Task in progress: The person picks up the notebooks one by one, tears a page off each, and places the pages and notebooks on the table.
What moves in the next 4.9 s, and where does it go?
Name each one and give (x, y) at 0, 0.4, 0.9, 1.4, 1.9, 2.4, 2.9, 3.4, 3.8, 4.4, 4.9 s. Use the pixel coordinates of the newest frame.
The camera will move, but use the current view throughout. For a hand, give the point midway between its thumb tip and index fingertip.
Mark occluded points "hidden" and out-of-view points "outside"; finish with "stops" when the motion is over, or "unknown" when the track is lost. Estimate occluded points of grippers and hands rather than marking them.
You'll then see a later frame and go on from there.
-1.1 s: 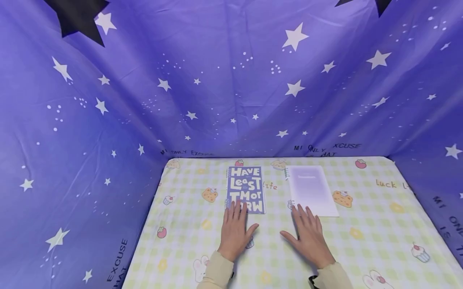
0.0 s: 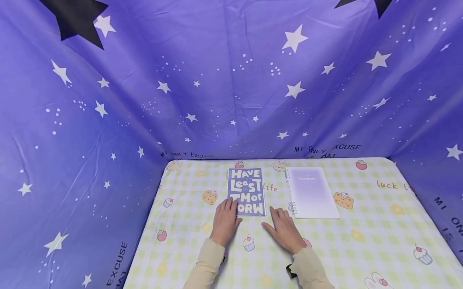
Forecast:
right hand: (273, 216) (271, 216) (270, 218) (269, 216) (270, 215) (269, 213) (268, 208) (268, 200) (269, 199) (265, 200) (260, 198)

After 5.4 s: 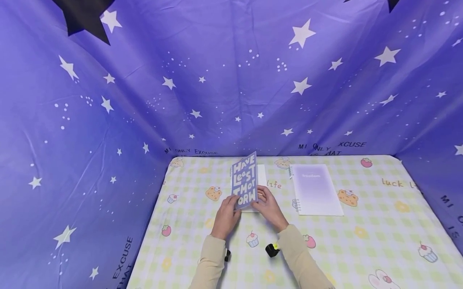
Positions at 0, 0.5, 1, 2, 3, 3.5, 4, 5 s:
blue spiral notebook with white lettering: (246, 184) (242, 183) (238, 181) (234, 179) (234, 183) stops
left hand: (246, 204) (246, 201) (244, 197) (230, 190) (209, 194) (206, 200) (209, 205) (237, 197)
right hand: (259, 194) (251, 191) (244, 192) (233, 197) (228, 217) (229, 223) (225, 227) (230, 228)

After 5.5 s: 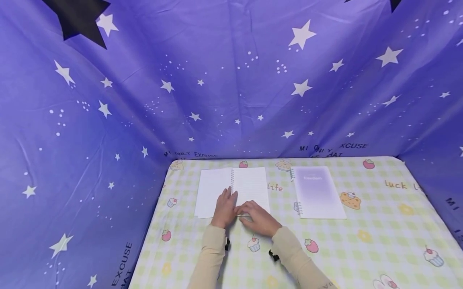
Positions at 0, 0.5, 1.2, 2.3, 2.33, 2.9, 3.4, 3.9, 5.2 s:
left hand: (244, 200) (248, 205) (249, 215) (240, 211) (240, 212) (244, 213) (243, 204) (242, 198) unknown
right hand: (244, 218) (257, 204) (264, 189) (265, 181) (265, 181) (266, 182) (261, 187) (255, 196) (251, 202)

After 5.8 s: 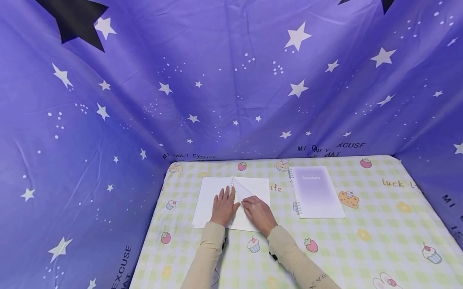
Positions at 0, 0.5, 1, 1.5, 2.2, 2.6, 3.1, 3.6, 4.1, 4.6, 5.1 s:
white notebook page: (245, 196) (244, 195) (242, 197) (238, 201) (241, 205) (241, 208) (239, 213) (239, 218) (239, 227) (240, 233) (239, 239)
left hand: (242, 196) (242, 196) (237, 197) (239, 196) (238, 220) (240, 217) (239, 215) (237, 208) stops
right hand: (248, 206) (248, 207) (246, 211) (245, 215) (247, 217) (249, 220) (250, 227) (253, 235) (254, 247) (253, 250) (254, 253)

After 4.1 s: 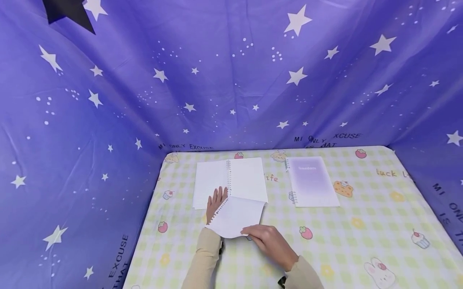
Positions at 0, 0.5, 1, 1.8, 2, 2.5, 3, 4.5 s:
white notebook page: (237, 217) (237, 222) (236, 228) (236, 226) (237, 223) (245, 222) (246, 232) (247, 243)
left hand: (234, 197) (235, 198) (237, 198) (225, 206) (223, 212) (229, 223) (233, 232) (233, 239)
right hand: (251, 236) (250, 239) (251, 241) (254, 228) (257, 220) (263, 204) (263, 205) (260, 217)

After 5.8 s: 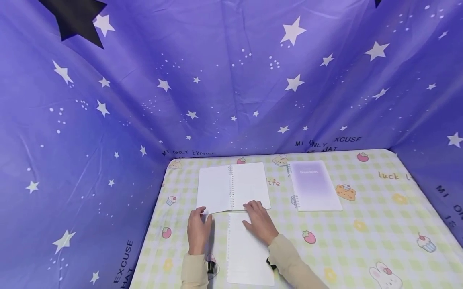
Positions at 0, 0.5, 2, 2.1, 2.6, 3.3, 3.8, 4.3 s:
left hand: (214, 213) (207, 203) (204, 205) (203, 205) (203, 203) (204, 197) (210, 193) (221, 192)
right hand: (249, 214) (241, 208) (237, 208) (236, 209) (237, 208) (233, 204) (231, 201) (225, 194)

